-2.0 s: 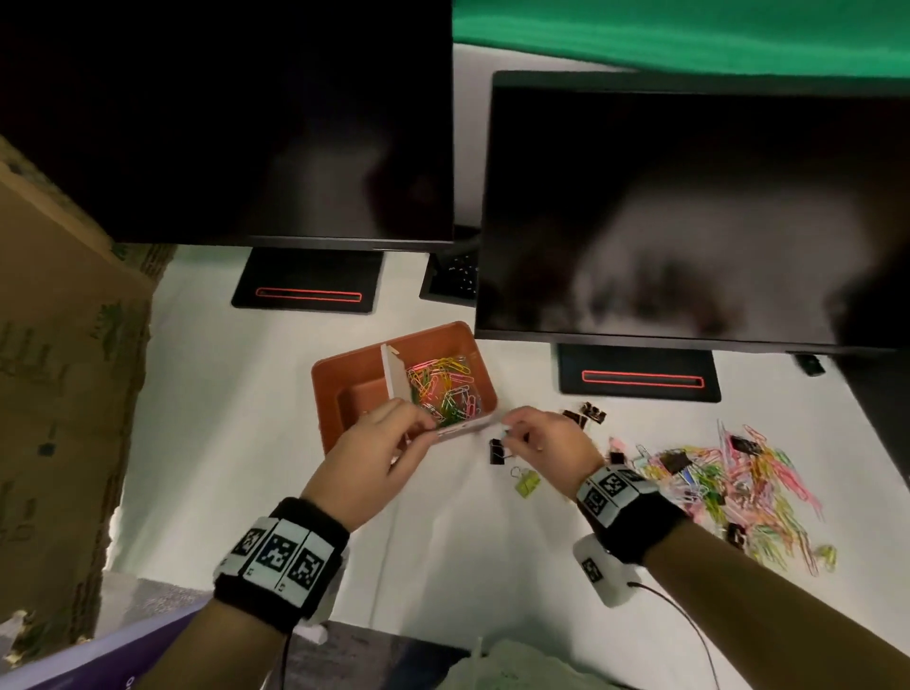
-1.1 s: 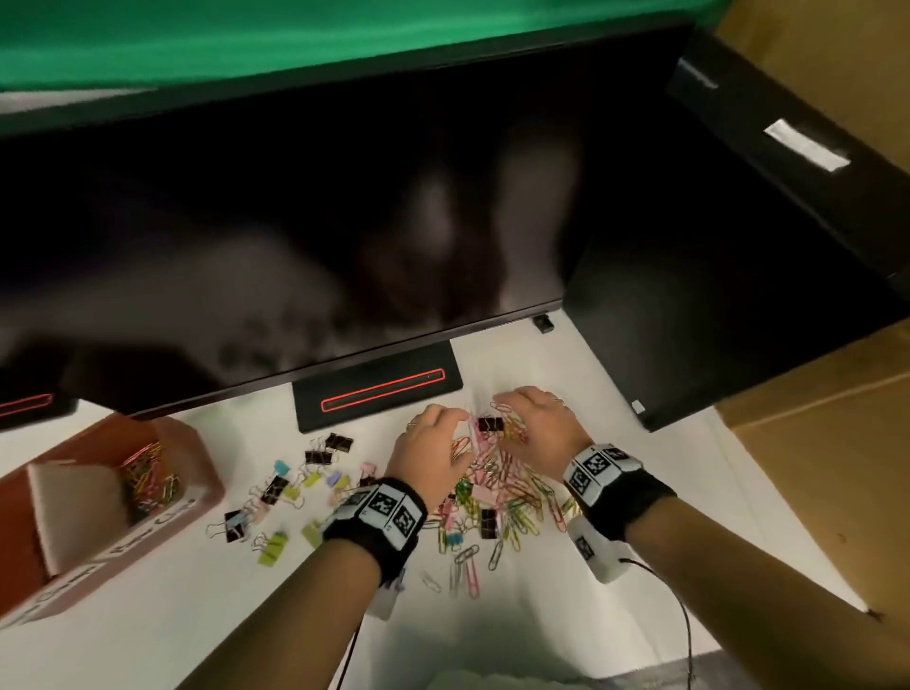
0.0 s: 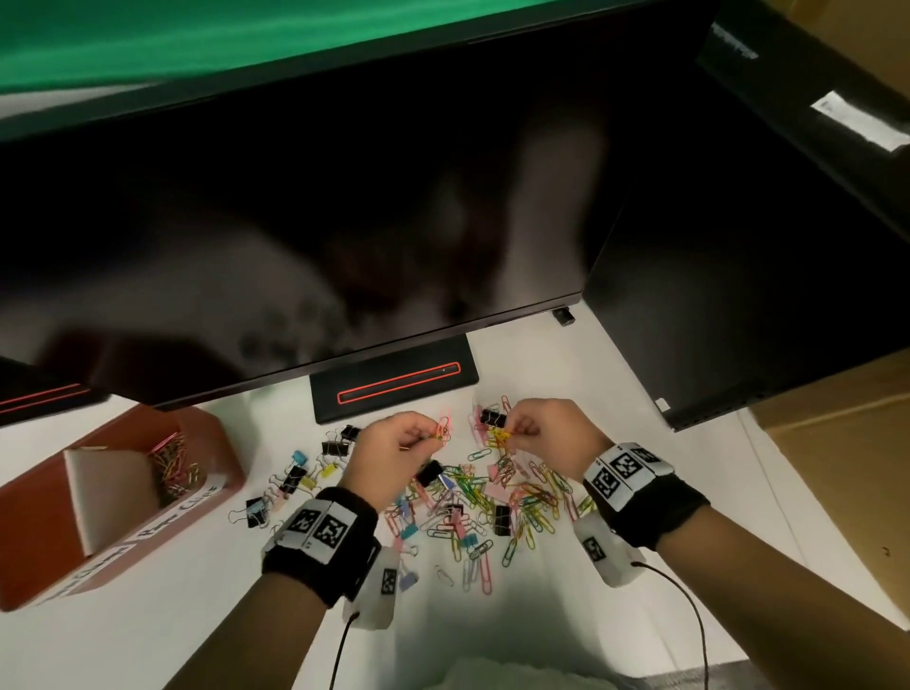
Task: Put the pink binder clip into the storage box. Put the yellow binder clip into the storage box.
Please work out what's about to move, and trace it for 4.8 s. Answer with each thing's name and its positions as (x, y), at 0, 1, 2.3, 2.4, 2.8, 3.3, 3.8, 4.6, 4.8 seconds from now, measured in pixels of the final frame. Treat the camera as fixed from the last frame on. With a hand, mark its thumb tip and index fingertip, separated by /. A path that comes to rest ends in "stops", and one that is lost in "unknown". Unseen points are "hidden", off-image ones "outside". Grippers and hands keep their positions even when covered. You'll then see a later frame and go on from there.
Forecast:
small bunch of colored paper clips: (442, 430) (120, 466) hidden hidden hidden hidden hidden hidden hidden
pink and yellow paper clips: hidden hidden hidden hidden (415, 462) (413, 461) (414, 460) (412, 455) (394, 441)
left hand: (440, 440)/(442, 431) (129, 478)/(139, 458) (406, 437)/(409, 441) (419, 448)/(426, 449) (416, 462)/(423, 459) (414, 460)/(417, 461) (413, 461)/(425, 457) (413, 461)/(419, 459) (408, 445)/(407, 445)
right hand: (504, 443)/(504, 433) (165, 472)/(161, 456) (517, 440)/(508, 428) (515, 445)/(498, 433) (505, 450)/(486, 437) (501, 450)/(498, 449) (504, 446)/(491, 435) (493, 440)/(484, 437) (486, 448)/(476, 447)

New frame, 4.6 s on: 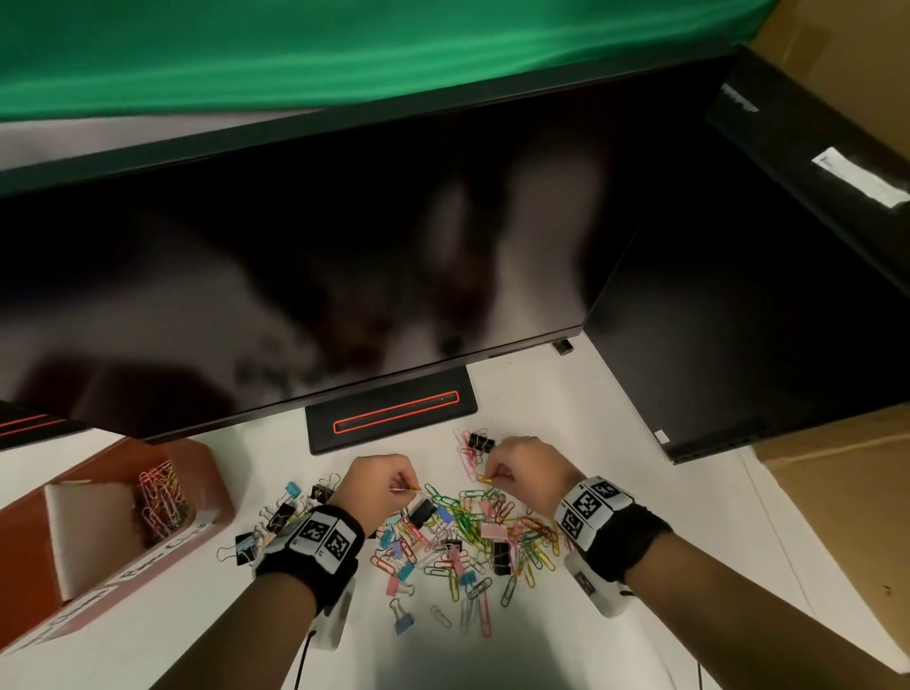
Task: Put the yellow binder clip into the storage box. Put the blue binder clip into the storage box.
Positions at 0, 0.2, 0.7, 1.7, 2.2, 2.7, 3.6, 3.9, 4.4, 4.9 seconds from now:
black binder clip: (481, 442) (481, 442) (481, 442) (481, 442) (477, 439) (535, 423) (550, 409) stops
pink and yellow paper clips: (411, 488) (393, 475) (252, 508) hidden hidden hidden hidden hidden hidden hidden
bunch of pink paper clips: hidden hidden hidden hidden hidden (471, 453) (452, 449) (428, 433) (417, 453) (423, 485)
bunch of red paper clips: hidden hidden hidden hidden hidden hidden (506, 474) (502, 463) (483, 459) (463, 492)
left hand: (411, 494)/(418, 493) (407, 479)/(406, 479) (274, 511)/(266, 509) (238, 518)/(242, 498) (444, 467)/(450, 423) (471, 462)/(487, 421) (452, 449)/(454, 447) (431, 437)/(429, 439) (419, 456)/(421, 456) (432, 486)/(428, 483)
right hand: (494, 473)/(484, 469) (486, 480)/(475, 479) (474, 483)/(465, 482) (352, 489)/(346, 469) (464, 450)/(455, 441) (537, 415)/(533, 406) (516, 466)/(507, 464) (514, 463)/(505, 463) (498, 453)/(486, 446) (473, 485)/(465, 484)

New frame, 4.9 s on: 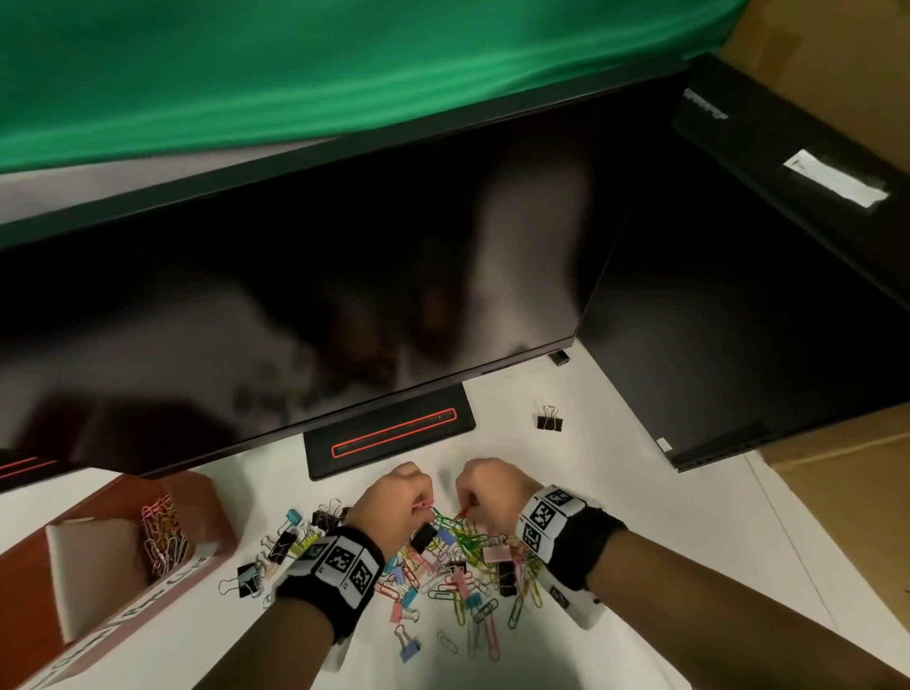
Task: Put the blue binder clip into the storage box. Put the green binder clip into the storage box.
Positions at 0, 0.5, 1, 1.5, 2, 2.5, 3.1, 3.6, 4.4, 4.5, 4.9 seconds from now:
bunch of pink paper clips: (424, 506) (427, 516) (327, 508) hidden hidden hidden hidden hidden hidden hidden hidden
bunch of red paper clips: (464, 512) (464, 514) (436, 485) (94, 531) hidden hidden hidden hidden hidden hidden hidden
left hand: (433, 507)/(428, 504) (430, 512)/(425, 512) (337, 514)/(326, 523) (82, 560)/(91, 556) (329, 543)/(352, 525) (406, 529)/(416, 519) (405, 521)/(412, 528) (375, 589)/(384, 576) (370, 586)/(370, 577) (363, 586)/(366, 573) (365, 598)/(379, 573)
right hand: (474, 504)/(466, 504) (478, 507)/(470, 503) (443, 483)/(431, 481) (88, 559)/(91, 524) (401, 485)/(412, 455) (409, 464)/(411, 461) (453, 528)/(444, 511) (463, 513)/(452, 501) (465, 523)/(466, 517) (466, 519)/(467, 513) (469, 524)/(457, 507)

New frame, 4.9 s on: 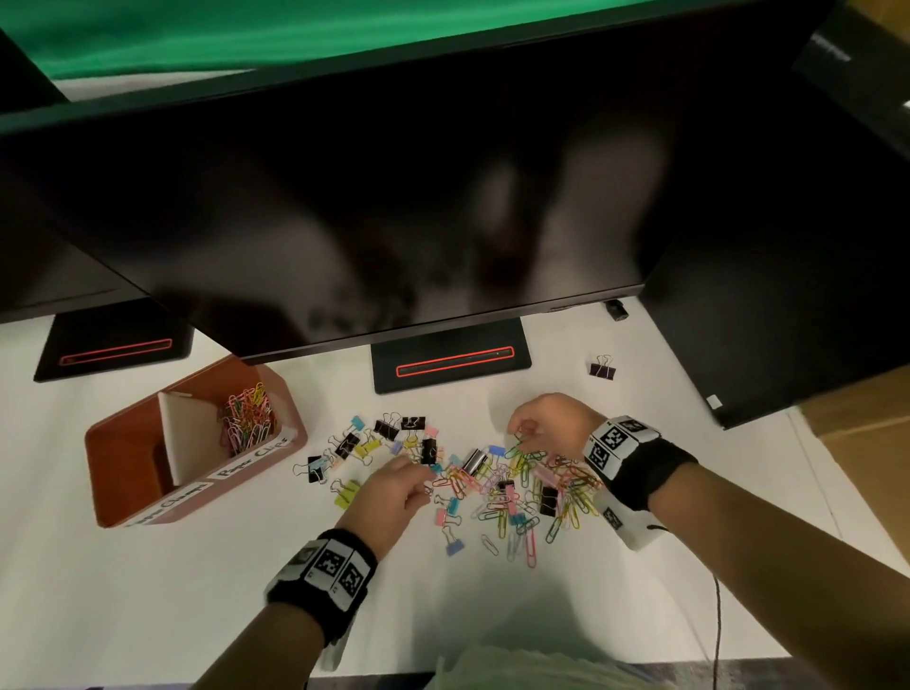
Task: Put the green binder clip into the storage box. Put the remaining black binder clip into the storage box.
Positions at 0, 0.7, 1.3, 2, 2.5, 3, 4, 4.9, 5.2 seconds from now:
black binder clip: (475, 462) (475, 462) (475, 462) hidden hidden (466, 454) (465, 428) stops
blue binder clip: (496, 451) (496, 451) (496, 451) hidden hidden (495, 451) hidden (515, 422) (515, 422)
yellow and green paper clips: hidden (519, 461) (519, 457) (401, 414) (214, 397) hidden hidden hidden hidden
left hand: (421, 495)/(435, 476) (438, 487)/(440, 485) (458, 471)/(459, 470) (293, 434)/(291, 430) (206, 418)/(220, 395) (439, 475)/(456, 448) (451, 441)/(450, 422) (443, 465)/(445, 465) (426, 467)/(435, 458)
right hand: (521, 446)/(509, 432) (517, 462)/(511, 461) (518, 459)/(517, 459) (401, 421)/(397, 414) (218, 401)/(221, 388) (497, 450)/(475, 441) (495, 463)/(484, 434) (525, 459)/(511, 452) (515, 467)/(509, 463)

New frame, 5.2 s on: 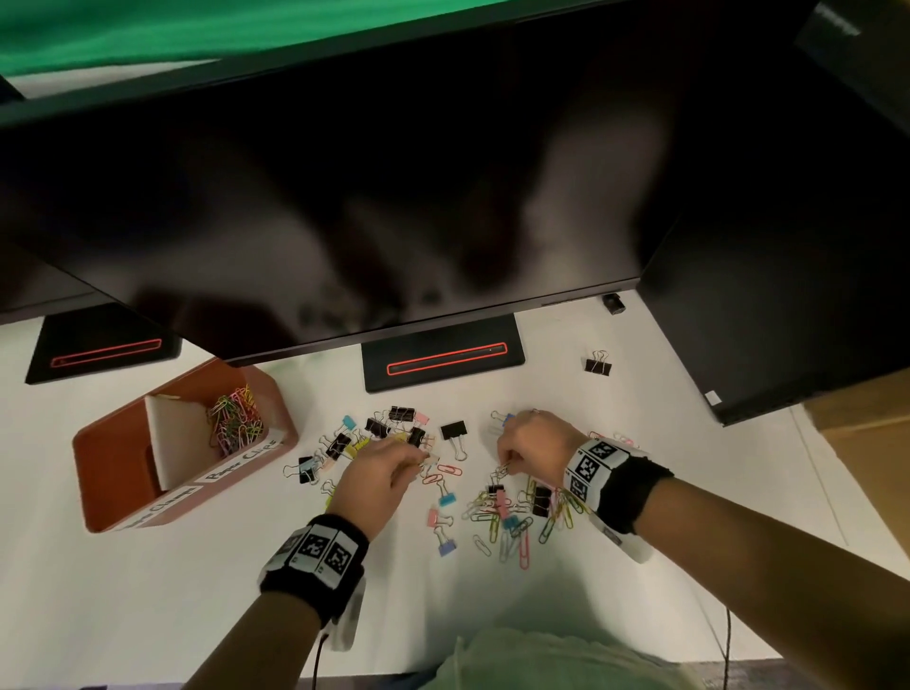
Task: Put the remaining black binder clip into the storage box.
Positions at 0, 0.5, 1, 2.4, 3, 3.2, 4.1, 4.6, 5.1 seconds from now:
small bunch of mixed paper clips: hidden (502, 471) (494, 470) (470, 500) (397, 453) (255, 410) hidden hidden hidden
left hand: (416, 468)/(425, 459) (410, 474)/(411, 475) (455, 464)/(452, 466) (421, 493)/(422, 490) (236, 440)/(228, 435) (191, 410)/(185, 413) (482, 539)/(490, 488) (513, 499)/(511, 461) (526, 478)/(517, 442)
right hand: (507, 467)/(502, 463) (507, 466)/(500, 462) (498, 470)/(495, 465) (479, 494)/(474, 490) (387, 462)/(390, 463) (245, 419)/(243, 412) (547, 467)/(552, 439) (588, 495)/(576, 430) (568, 476)/(559, 436)

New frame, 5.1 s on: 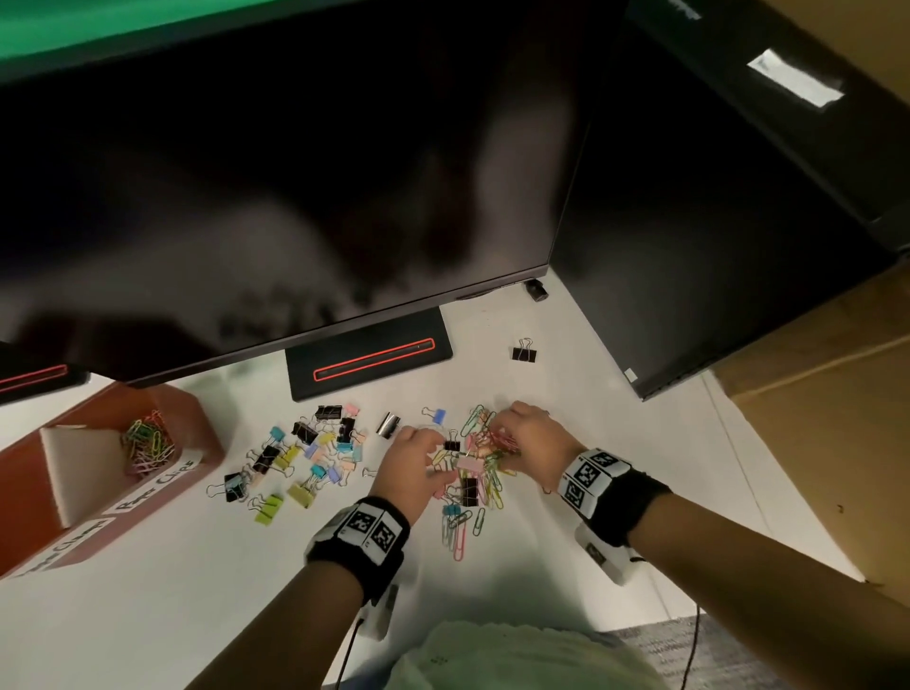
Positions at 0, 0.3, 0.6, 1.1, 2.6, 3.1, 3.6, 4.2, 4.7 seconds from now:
red and orange paper clips: (500, 440) (496, 439) (506, 435) (501, 427) (373, 413) (102, 431) hidden hidden hidden
left hand: (456, 471)/(447, 437) (435, 468)/(440, 446) (421, 451)/(432, 445) (427, 458)/(432, 457) (269, 456)/(262, 456) (96, 459)/(114, 450) (293, 437)/(310, 419) (473, 458)/(468, 433) (405, 443)/(412, 419)
right hand: (498, 465)/(490, 426) (493, 450)/(487, 434) (502, 440)/(496, 431) (502, 435)/(494, 425) (369, 418)/(364, 419) (89, 447)/(104, 426) (424, 404)/(408, 388) (481, 442)/(472, 427) (501, 409)/(484, 380)

